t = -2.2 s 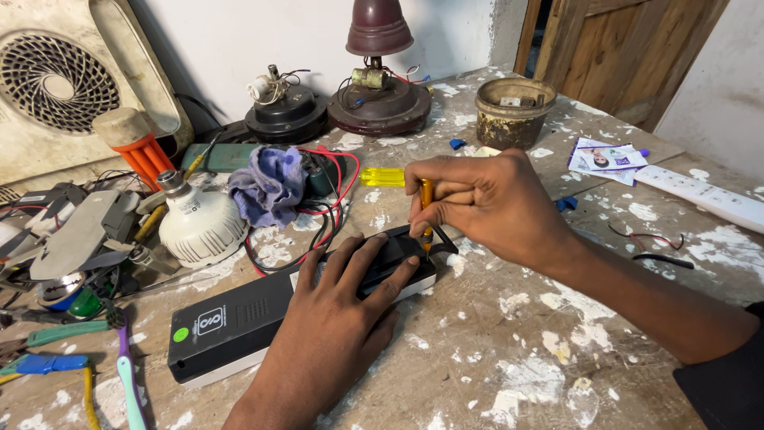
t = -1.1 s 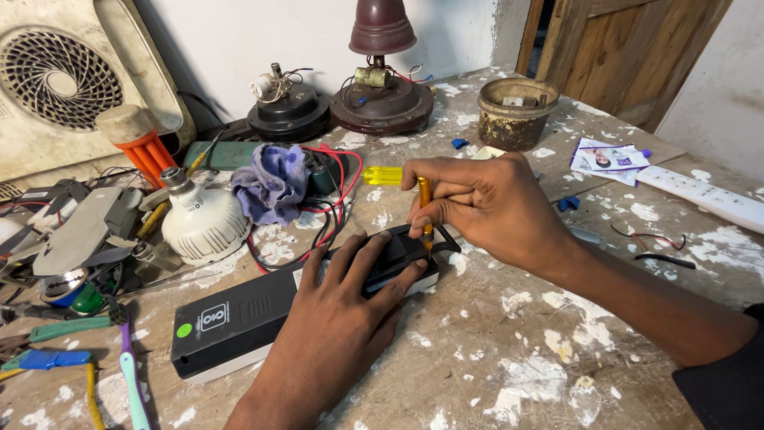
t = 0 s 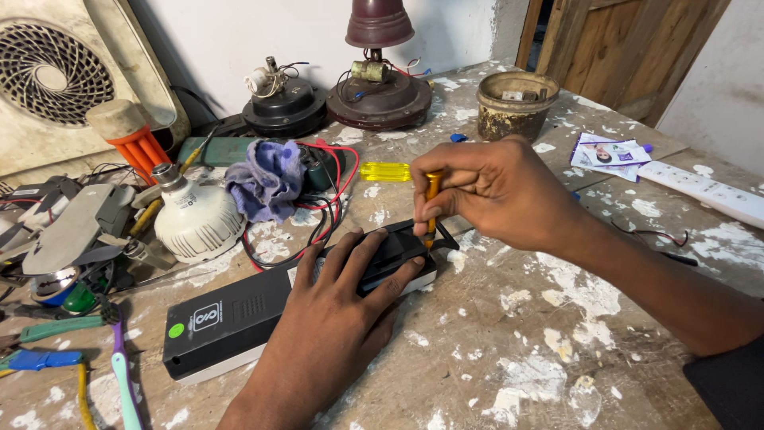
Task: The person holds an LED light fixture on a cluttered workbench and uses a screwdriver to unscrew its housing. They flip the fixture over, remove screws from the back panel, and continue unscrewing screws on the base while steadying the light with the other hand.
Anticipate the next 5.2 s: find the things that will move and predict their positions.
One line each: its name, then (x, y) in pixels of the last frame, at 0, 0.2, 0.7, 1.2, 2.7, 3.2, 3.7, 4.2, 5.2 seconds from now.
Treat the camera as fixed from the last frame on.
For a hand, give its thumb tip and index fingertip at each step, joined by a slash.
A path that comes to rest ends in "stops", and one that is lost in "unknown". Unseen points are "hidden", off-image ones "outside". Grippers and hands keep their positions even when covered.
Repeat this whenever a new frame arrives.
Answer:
right hand: (437, 202)/(408, 183) (447, 195)/(411, 169) (437, 199)/(410, 175) (437, 207)/(408, 202) (439, 214)/(394, 200) (432, 205)/(401, 196) (426, 202)/(411, 185) (441, 218)/(405, 205) (422, 199)/(408, 159)

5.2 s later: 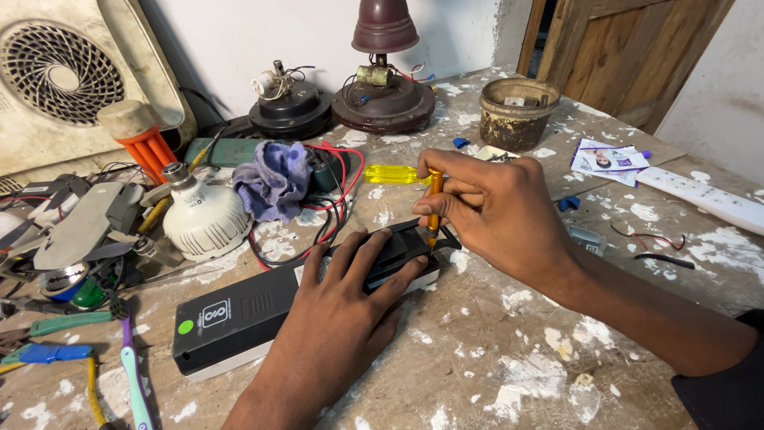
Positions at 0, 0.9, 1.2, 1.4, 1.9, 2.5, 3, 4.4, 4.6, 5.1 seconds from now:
small orange precision screwdriver: (434, 210) (447, 213) (452, 226) (454, 222) (451, 226) (456, 229) (449, 231) (488, 162) (549, 165) (571, 216)
left hand: (399, 314)/(418, 259) (393, 296)/(389, 233) (391, 300)/(388, 234) (394, 306)/(388, 232) (394, 309)/(387, 236) (394, 311)/(382, 239) (400, 310)/(381, 241) (402, 310)/(383, 244) (397, 310)/(383, 244) (386, 312)/(370, 249)
right hand: (430, 199)/(417, 160) (435, 278)/(411, 228) (434, 283)/(414, 219) (440, 287)/(420, 229) (442, 286)/(418, 226) (443, 290)/(418, 229) (441, 291)/(420, 233) (482, 179)/(476, 178) (545, 189)/(536, 189) (591, 240)/(572, 223)

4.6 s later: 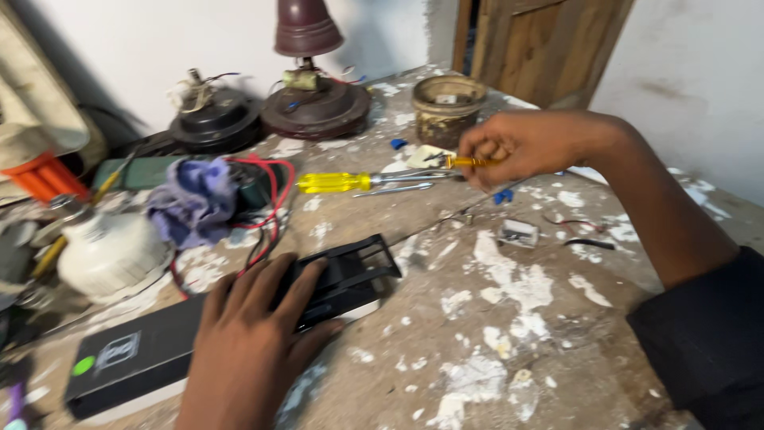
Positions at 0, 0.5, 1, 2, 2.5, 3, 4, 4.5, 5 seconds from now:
black and white rectangular LED light fixture: (229, 331) (247, 316) (244, 318) (240, 326) (255, 315) (262, 312) (288, 316) (267, 317) (270, 317)
small orange precision screwdriver: (477, 161) (505, 210) (498, 217) (424, 266) (407, 260) (381, 261) (286, 348) (200, 411) (203, 422)
left hand: (334, 329)/(313, 260) (329, 330)/(307, 265) (328, 332)/(309, 266) (317, 347)/(304, 264) (268, 344)/(252, 278) (272, 343)/(252, 278) (167, 428)/(202, 341) (146, 422)/(196, 345) (145, 419)/(197, 343)
right hand: (475, 186)/(469, 186) (525, 231)/(507, 216) (518, 239)/(503, 222) (424, 299)/(391, 293) (407, 280)/(370, 266) (365, 293)/(343, 273) (279, 388)/(233, 392) (212, 410)/outside (226, 414)/outside

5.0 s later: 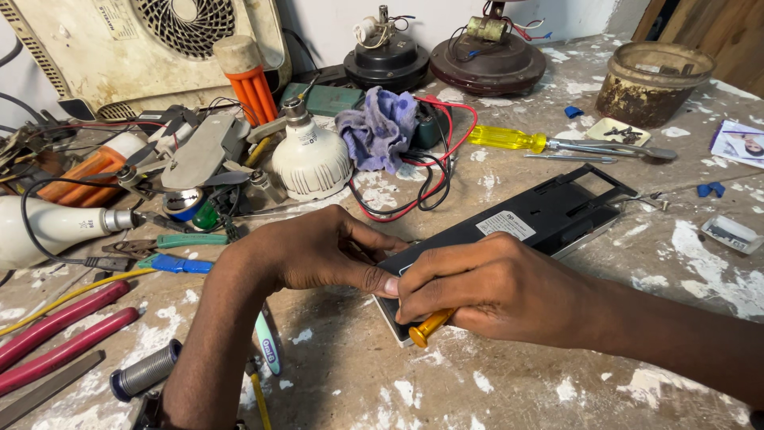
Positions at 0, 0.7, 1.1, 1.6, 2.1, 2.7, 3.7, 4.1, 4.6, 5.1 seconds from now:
black and white rectangular LED light fixture: (494, 244) (496, 245) (498, 251) (499, 250) (499, 250) (499, 251) (501, 249) (502, 248) (523, 256) (523, 254)
small orange precision screwdriver: (444, 314) (465, 256) (446, 254) (437, 267) (440, 269) (438, 273) (421, 297) (430, 301) (444, 315) (454, 308)
left hand: (394, 296)/(402, 252) (401, 298)/(399, 260) (400, 304)/(397, 275) (400, 305)/(401, 276) (403, 303)/(399, 285) (400, 304)/(400, 279) (389, 309)/(398, 287) (385, 307)/(403, 281) (401, 313)/(400, 289) (390, 312)/(400, 289)
right hand: (456, 315)/(406, 311) (460, 286)/(437, 289) (444, 263)/(437, 261) (429, 282)/(431, 275) (431, 284)/(435, 275) (429, 287)/(433, 274) (426, 317)/(387, 267) (440, 301)/(396, 292) (438, 345)/(419, 263) (455, 311)/(414, 297)

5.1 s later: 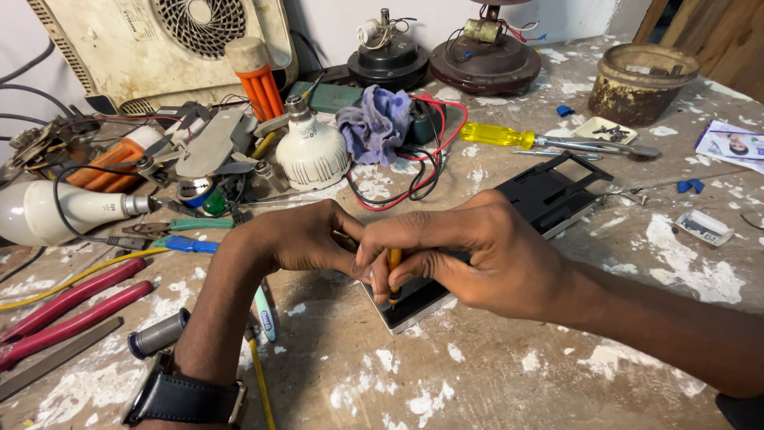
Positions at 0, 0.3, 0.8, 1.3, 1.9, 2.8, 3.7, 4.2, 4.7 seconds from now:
left hand: (363, 284)/(376, 267) (373, 283)/(382, 263) (366, 284)/(379, 264) (373, 284)/(384, 261) (371, 283)/(378, 266) (371, 238)/(376, 230) (472, 129)/(471, 92) (481, 174)/(483, 141) (490, 165)/(487, 134)
right hand: (399, 272)/(359, 256) (403, 266)/(371, 214) (390, 287)/(353, 264) (395, 278)/(368, 209) (397, 276)/(365, 252) (373, 291)/(360, 209) (384, 285)/(382, 278) (423, 269)/(400, 260) (394, 287)/(388, 266)

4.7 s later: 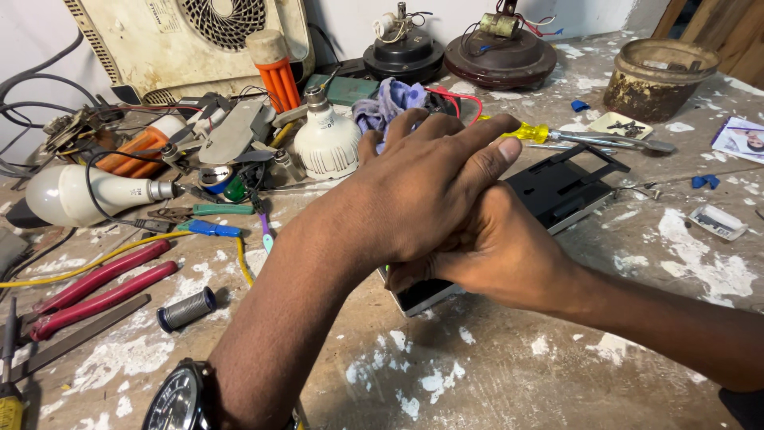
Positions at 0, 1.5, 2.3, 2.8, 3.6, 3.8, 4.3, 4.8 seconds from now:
black and white rectangular LED light fixture: (492, 222) (492, 222) (492, 222) (475, 228) (462, 234) stops
small orange precision screwdriver: hidden hidden (407, 234) (412, 256) hidden hidden hidden hidden
left hand: (505, 152)/(502, 124) (502, 155)/(511, 118) (400, 204)/(424, 177) (391, 325)/(405, 244) (379, 330)/(394, 254) (373, 331)/(393, 252) (374, 334)/(396, 260) (367, 303)/(388, 273)
right hand: (409, 268)/(404, 249) (412, 261)/(399, 246) (400, 258)/(383, 235) (432, 258)/(404, 231) (407, 277)/(404, 253) (415, 279)/(425, 265) (398, 310)/(388, 298) (414, 301)/(409, 286)

